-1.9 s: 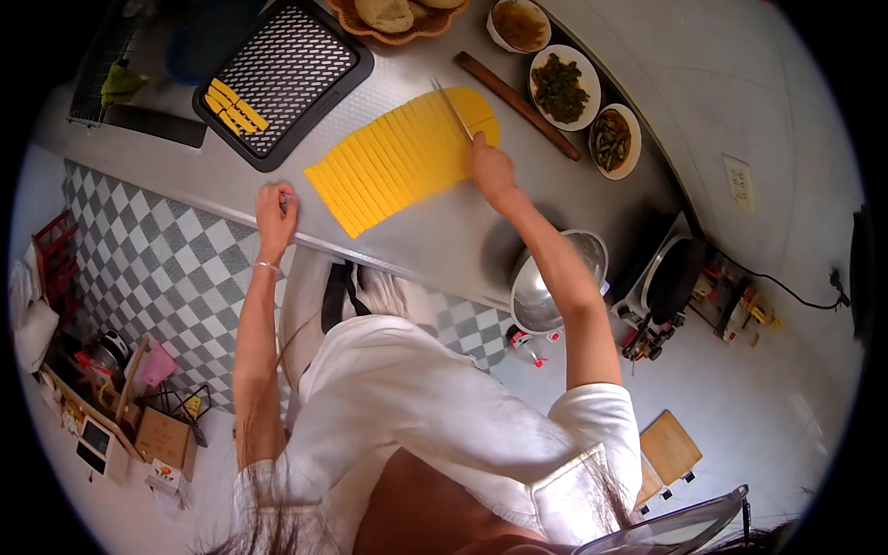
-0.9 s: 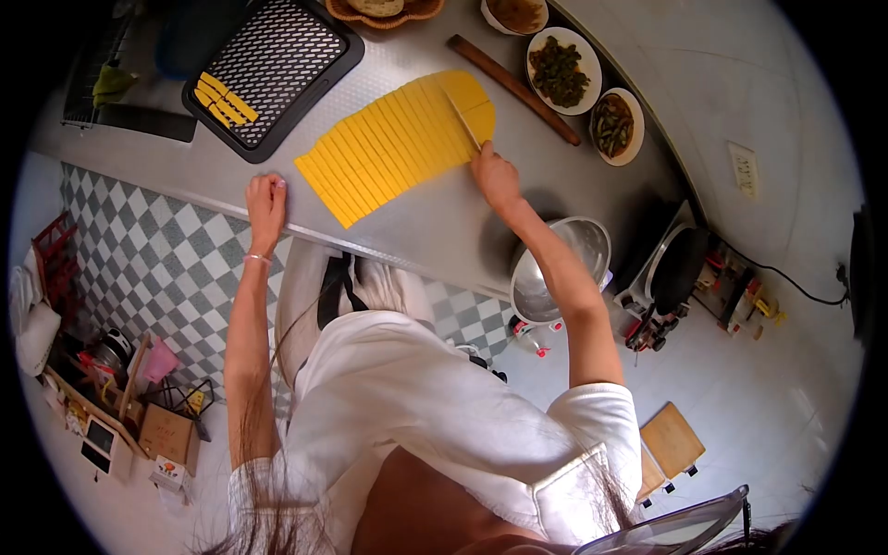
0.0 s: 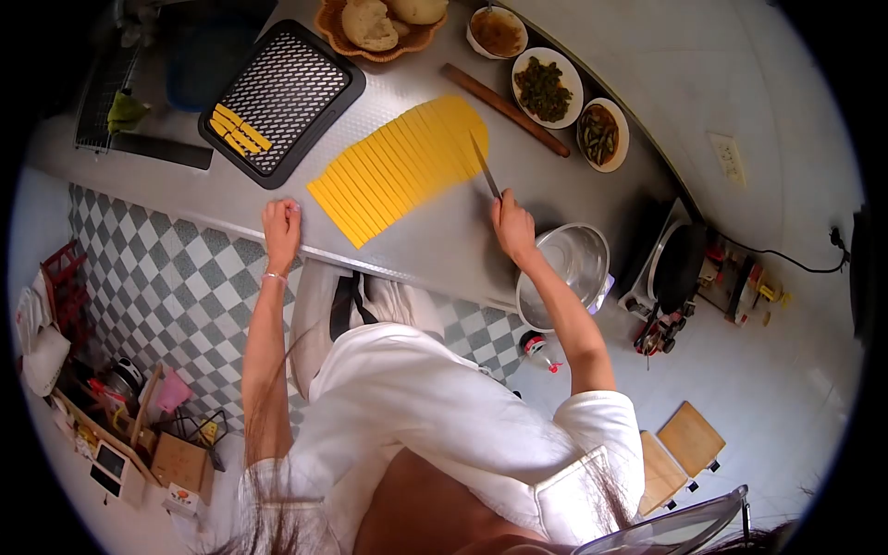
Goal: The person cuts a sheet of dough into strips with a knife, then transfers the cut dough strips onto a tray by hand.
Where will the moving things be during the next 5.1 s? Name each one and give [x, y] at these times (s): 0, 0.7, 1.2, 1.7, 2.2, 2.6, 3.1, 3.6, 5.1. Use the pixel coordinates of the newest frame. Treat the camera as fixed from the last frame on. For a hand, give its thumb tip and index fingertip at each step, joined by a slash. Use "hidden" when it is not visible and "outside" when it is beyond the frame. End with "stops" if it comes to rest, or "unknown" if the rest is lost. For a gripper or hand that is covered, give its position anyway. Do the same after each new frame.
kitchen knife with wooden handle: [487, 172] [454, 116] [452, 116] [455, 121] [462, 132] [468, 141] [473, 154] [524, 148] [466, 122]
left hand: [296, 208]/[294, 207] [296, 209]/[295, 207] [297, 209]/[295, 207] [297, 209]/[295, 208] [298, 210]/[296, 209] [298, 208]/[296, 208] [298, 208]/[295, 208] [414, 241]/[413, 225] [287, 233]/[272, 230]
right hand: [493, 200]/[502, 200] [465, 138]/[473, 140] [464, 137]/[471, 139] [465, 140]/[470, 139] [475, 156]/[482, 157] [479, 164]/[487, 167] [482, 174]/[490, 176] [519, 176]/[525, 178] [476, 142]/[483, 145]

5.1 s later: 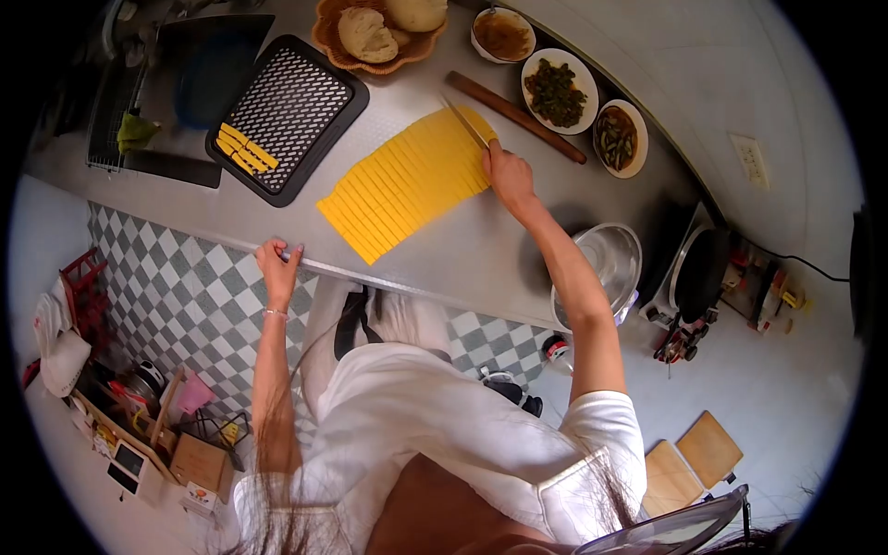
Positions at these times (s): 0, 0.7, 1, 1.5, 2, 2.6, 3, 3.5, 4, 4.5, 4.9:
kitchen knife with wooden handle: [475, 132] [472, 129] [476, 128] [474, 127] [471, 126] [470, 126] [470, 126] [478, 138] [485, 144] [489, 156] [488, 157]
right hand: [486, 153]/[494, 155] [484, 148]/[493, 148] [486, 148]/[495, 149] [484, 147]/[493, 147] [482, 146]/[491, 146] [482, 145]/[491, 146] [482, 146]/[490, 144] [493, 162]/[500, 159] [498, 168]/[505, 167] [501, 175]/[508, 177] [498, 178]/[506, 180]

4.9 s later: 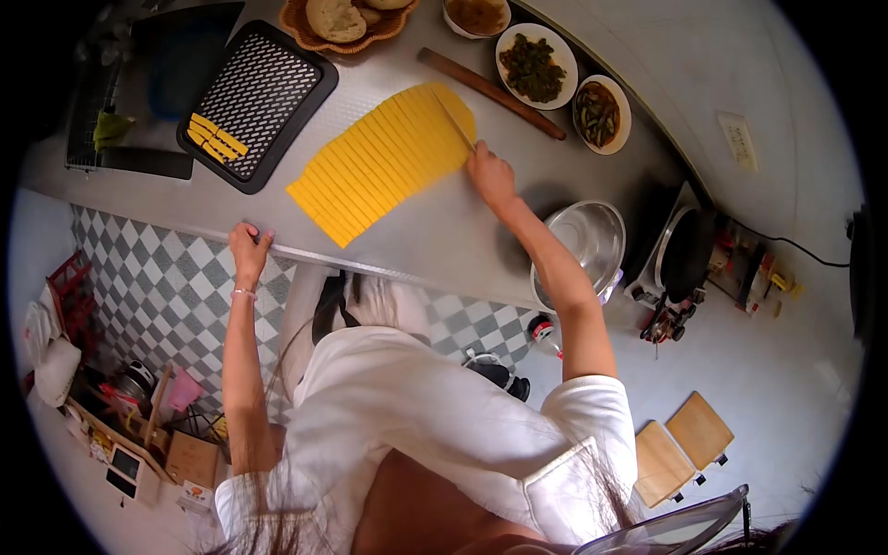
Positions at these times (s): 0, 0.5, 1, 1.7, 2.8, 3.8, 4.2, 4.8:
kitchen knife with wooden handle: [462, 135] [489, 144] [460, 107] [456, 105] [456, 103] [455, 103] [456, 105] [464, 116]
right hand: [473, 156]/[481, 157] [494, 172]/[504, 174] [470, 130]/[479, 132] [467, 124]/[476, 125] [469, 123]/[478, 126] [468, 125]/[476, 126] [472, 128]/[478, 126] [480, 141]/[485, 139]

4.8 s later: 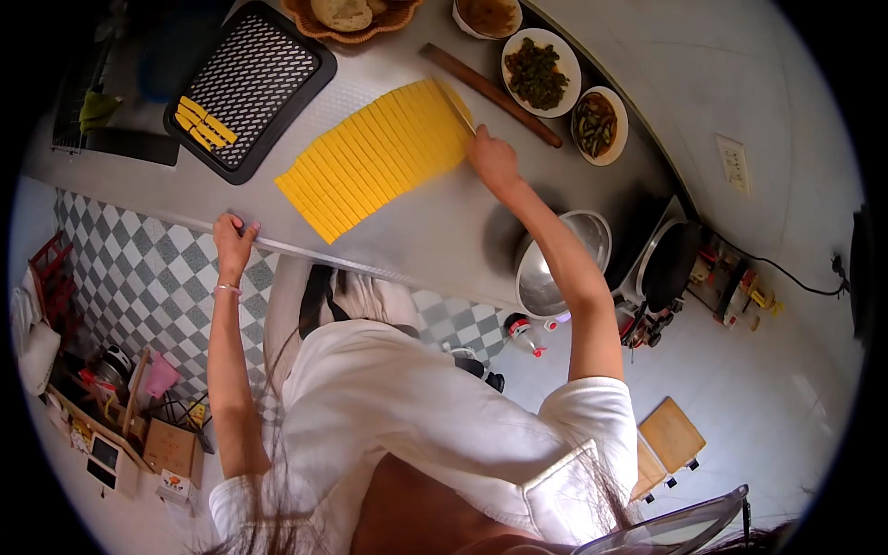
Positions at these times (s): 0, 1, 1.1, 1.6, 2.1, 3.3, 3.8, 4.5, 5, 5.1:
kitchen knife with wooden handle: [462, 117] [475, 147] [481, 154] [469, 117] [463, 109] [464, 109] [467, 113] [481, 135] [479, 125] [476, 122]
right hand: [476, 143]/[482, 142] [481, 169]/[489, 169] [486, 176]/[495, 176] [478, 139]/[486, 142] [475, 129]/[482, 133] [475, 134]/[482, 133] [480, 140]/[485, 141] [488, 160]/[494, 160] [483, 146]/[493, 148] [482, 142]/[492, 145]

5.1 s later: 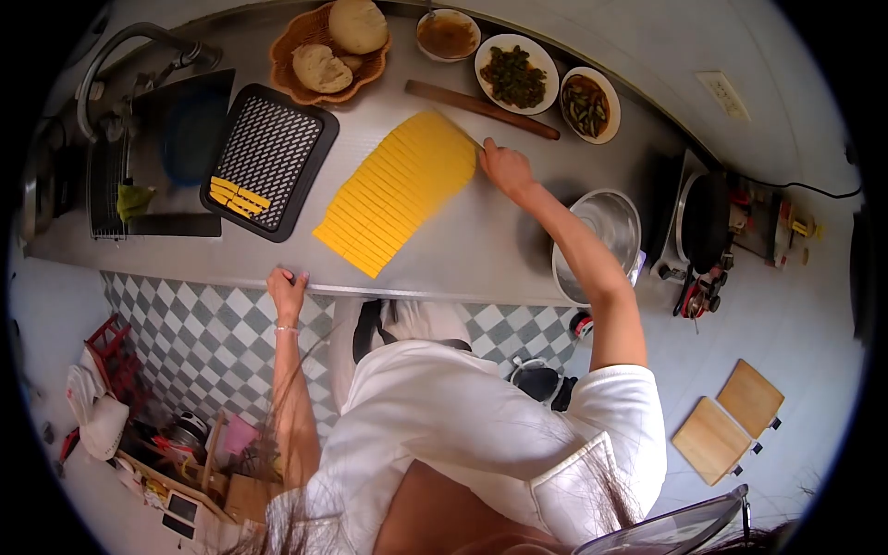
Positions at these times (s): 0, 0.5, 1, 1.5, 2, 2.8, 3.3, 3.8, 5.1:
kitchen knife with wooden handle: [468, 137] [461, 130] [499, 148] [510, 198] [503, 202] [439, 213] stops
yellow dough strip: hidden hidden hidden hidden [326, 239] [326, 239] [323, 238] hidden [258, 194]
yellow dough strip: hidden hidden hidden hidden [331, 233] [331, 233] [329, 237] hidden [259, 189]
left hand: [305, 276]/[289, 277] [305, 276]/[289, 277] [305, 275]/[289, 276] [305, 273]/[289, 275] [305, 271]/[299, 263] [316, 236]/[308, 230] [312, 239]/[308, 235] [315, 244]/[307, 235] [248, 202]/[247, 195]
right hand: [482, 154]/[492, 153] [483, 150]/[487, 149] [503, 178]/[515, 177] [496, 226]/[515, 220] [491, 225]/[512, 216] [331, 234]/[326, 230] [311, 232]/[310, 228] [311, 237]/[304, 235] [255, 188]/[245, 178]

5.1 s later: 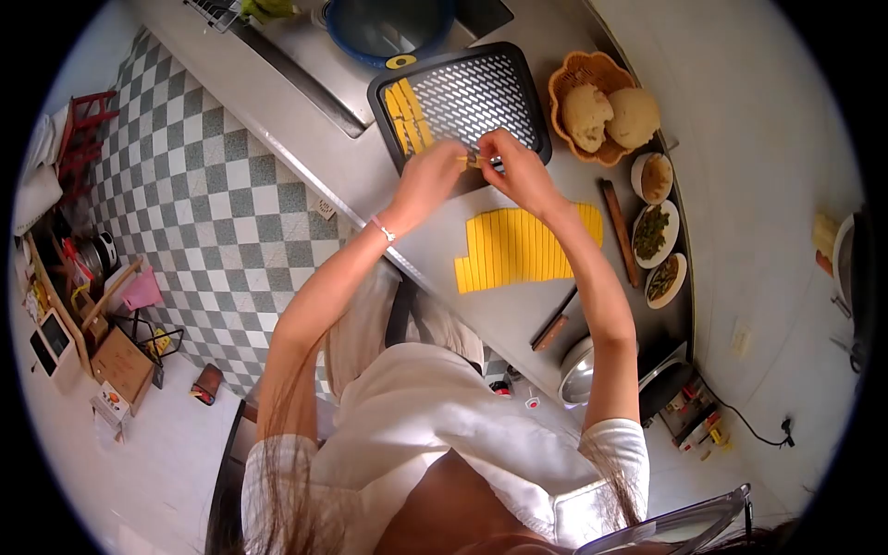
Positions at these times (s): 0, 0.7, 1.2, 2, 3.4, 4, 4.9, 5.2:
yellow dough strip: [462, 160] [424, 104] [424, 101] stops
yellow dough strip: [475, 161] [446, 104] [446, 101] [438, 93] stops
left hand: [456, 163]/[459, 154] [418, 84]/[419, 75] [413, 80]/[413, 72] [404, 91]/[406, 83] [420, 70]/[421, 66] [419, 70]/[419, 61] [427, 205]/[429, 198] [458, 239]/[463, 222]
right hand: [485, 164]/[487, 147] [437, 81]/[436, 70] [437, 77]/[436, 67] [448, 85]/[456, 77] [440, 112]/[449, 107] [438, 116]/[447, 109] [497, 182]/[496, 173] [493, 236]/[483, 218]

